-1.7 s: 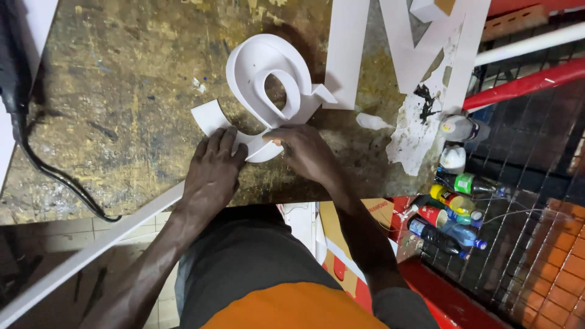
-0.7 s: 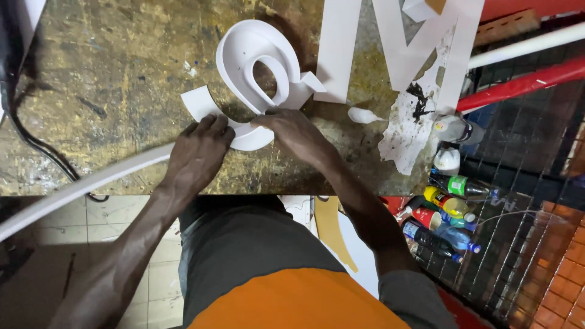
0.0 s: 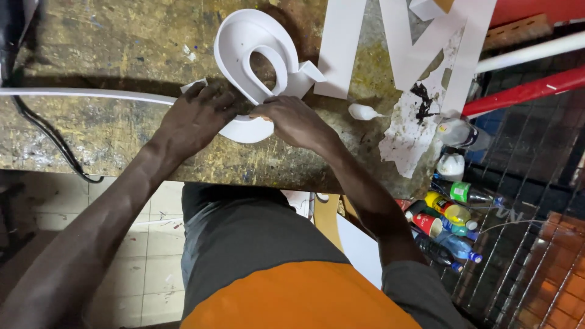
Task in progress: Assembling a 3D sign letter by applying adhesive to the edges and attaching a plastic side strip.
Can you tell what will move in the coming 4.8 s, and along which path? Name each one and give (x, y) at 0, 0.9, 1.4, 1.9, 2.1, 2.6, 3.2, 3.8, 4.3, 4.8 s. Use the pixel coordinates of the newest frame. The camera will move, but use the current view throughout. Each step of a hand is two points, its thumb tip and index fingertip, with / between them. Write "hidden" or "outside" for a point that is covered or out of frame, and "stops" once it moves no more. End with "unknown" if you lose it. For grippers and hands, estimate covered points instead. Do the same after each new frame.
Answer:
white 3D sign letter g: (258, 77) (233, 87) stops
long white plastic strip: (119, 94) (111, 123) (117, 122) (125, 128) (126, 130) (122, 132) (118, 131) (116, 130) (116, 129) (128, 130)
left hand: (221, 114)/(237, 112) (224, 133)/(234, 124) (228, 136)/(236, 130) (231, 145)/(238, 136) (230, 143)/(238, 135) (228, 142)/(239, 126) (233, 134)/(240, 130) (234, 134)/(241, 127) (232, 139)/(243, 127) (229, 142)/(241, 126)
right hand: (280, 117)/(251, 120) (263, 118)/(253, 105) (262, 120)/(256, 108) (262, 119)/(255, 108) (263, 119)/(260, 104) (266, 120)/(258, 121) (261, 122)/(254, 125) (260, 121)/(254, 125) (264, 124)/(253, 126) (262, 124)/(250, 120)

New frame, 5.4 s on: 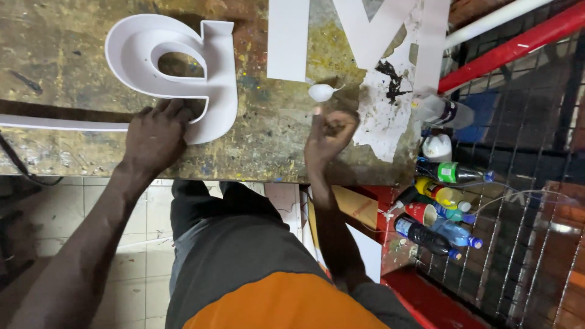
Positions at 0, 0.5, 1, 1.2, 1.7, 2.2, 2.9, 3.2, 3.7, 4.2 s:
small white glue bottle: (321, 92) (288, 105) (247, 133) (245, 133) (237, 134) (252, 125) (268, 112) (253, 126) (255, 122) (264, 107)
left hand: (176, 136)/(189, 118) (173, 135)/(186, 121) (177, 131)/(184, 120) (182, 129)/(185, 121) stops
right hand: (321, 111)/(330, 121) (283, 109)/(287, 92) (239, 137)/(245, 122) (238, 135)/(242, 122) (233, 137)/(234, 129) (249, 126)/(251, 115) (261, 117)/(270, 110) (246, 133)/(255, 120) (249, 126)/(257, 116) (249, 114)/(265, 96)

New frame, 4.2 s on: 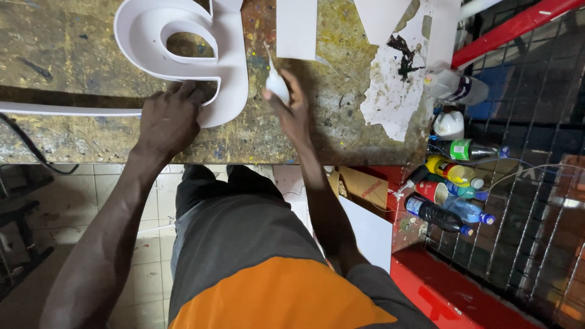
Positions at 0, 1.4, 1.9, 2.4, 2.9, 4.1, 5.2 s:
white 3D sign letter g: (188, 58) (186, 53) (189, 54) (186, 52) (170, 47) (174, 46) (191, 44)
long white plastic strip: (102, 111) (94, 105) (83, 102) (83, 95) (73, 104) (76, 110) (64, 108)
small white glue bottle: (277, 87) (258, 8) stops
left hand: (197, 112)/(199, 104) (191, 111)/(200, 93) (156, 117)/(172, 108) (159, 105)/(176, 101) (165, 98)/(176, 91) (164, 106)/(173, 106) (166, 110)/(173, 95)
right hand: (262, 95)/(277, 75) (206, 92)/(212, 65) (211, 91)/(217, 65) (211, 91)/(215, 64) (215, 70)/(209, 47) (216, 73)/(212, 45) (226, 103)/(208, 80)

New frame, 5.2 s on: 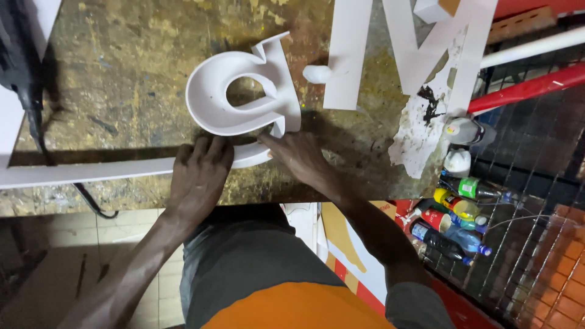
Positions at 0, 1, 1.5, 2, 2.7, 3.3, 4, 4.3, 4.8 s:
white 3D sign letter g: (247, 102) (240, 109) (249, 101) (245, 111) stops
long white plastic strip: (128, 168) (133, 173) (146, 180) (167, 225) (171, 229) (170, 220) (170, 218) (167, 216) (165, 218)
left hand: (223, 168)/(229, 153) (230, 159)/(235, 154) (252, 157)/(255, 150) (264, 171)/(260, 156) (256, 183)/(250, 171) (252, 175)/(252, 173) (242, 184)/(243, 173) stops
right hand: (271, 153)/(258, 135) (280, 146)/(257, 134) (294, 136)/(273, 124) (290, 146)/(269, 130) (292, 147)/(272, 135) (293, 147)/(273, 138) (291, 149)/(272, 139) stops

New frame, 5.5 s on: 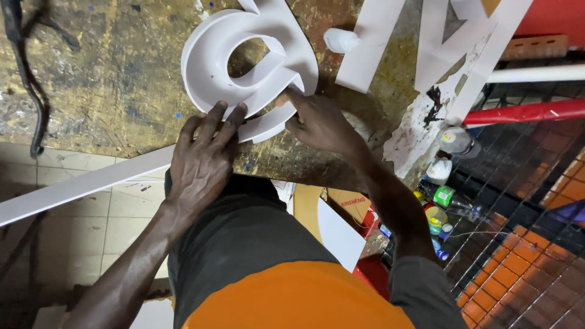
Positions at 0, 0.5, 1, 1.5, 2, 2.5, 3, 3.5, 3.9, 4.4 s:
long white plastic strip: (133, 167) (129, 169) (132, 164) (133, 147) (132, 145) (130, 145) (126, 146) (122, 145) stops
right hand: (293, 122)/(283, 100) (295, 115)/(286, 96) (294, 119)/(286, 105) (292, 117)/(280, 103) (292, 117)/(280, 102) (292, 116)/(280, 101) (293, 117)/(277, 105) (284, 119)/(265, 110) (283, 117)/(266, 109) (290, 125)/(275, 111)

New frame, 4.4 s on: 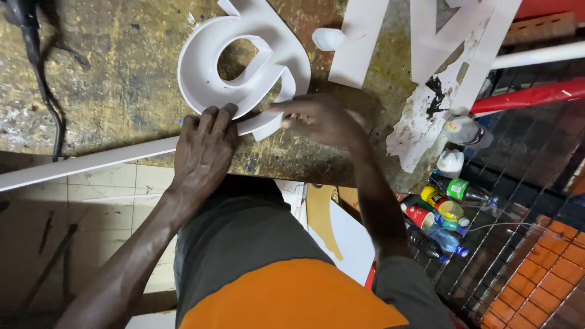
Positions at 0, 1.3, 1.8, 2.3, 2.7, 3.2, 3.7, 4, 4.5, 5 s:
long white plastic strip: (130, 153) (142, 145) (146, 144) (146, 145) (144, 145) (143, 147) (143, 154) (131, 157) (146, 158) (151, 156)
small white glue bottle: (328, 38) (304, 135) (296, 133) (315, 130) (320, 124) (327, 109) (328, 48) (322, 25) stops
left hand: (228, 138)/(231, 130) (230, 132)/(224, 122) (226, 131)/(224, 120) (225, 133)/(225, 120) (226, 134)/(225, 120) (232, 136)/(227, 120) (230, 136)/(226, 131) (238, 139)/(229, 129) (250, 143)/(240, 130) (252, 141)/(242, 125)
right hand: (284, 123)/(269, 110) (300, 140)/(304, 128) (296, 137)/(296, 129) (310, 132)/(315, 125) (315, 127)/(321, 119) (320, 112)/(329, 103) (317, 53)/(330, 32) (323, 64)/(350, 46) (294, 99)/(295, 70) (297, 96)/(298, 67)

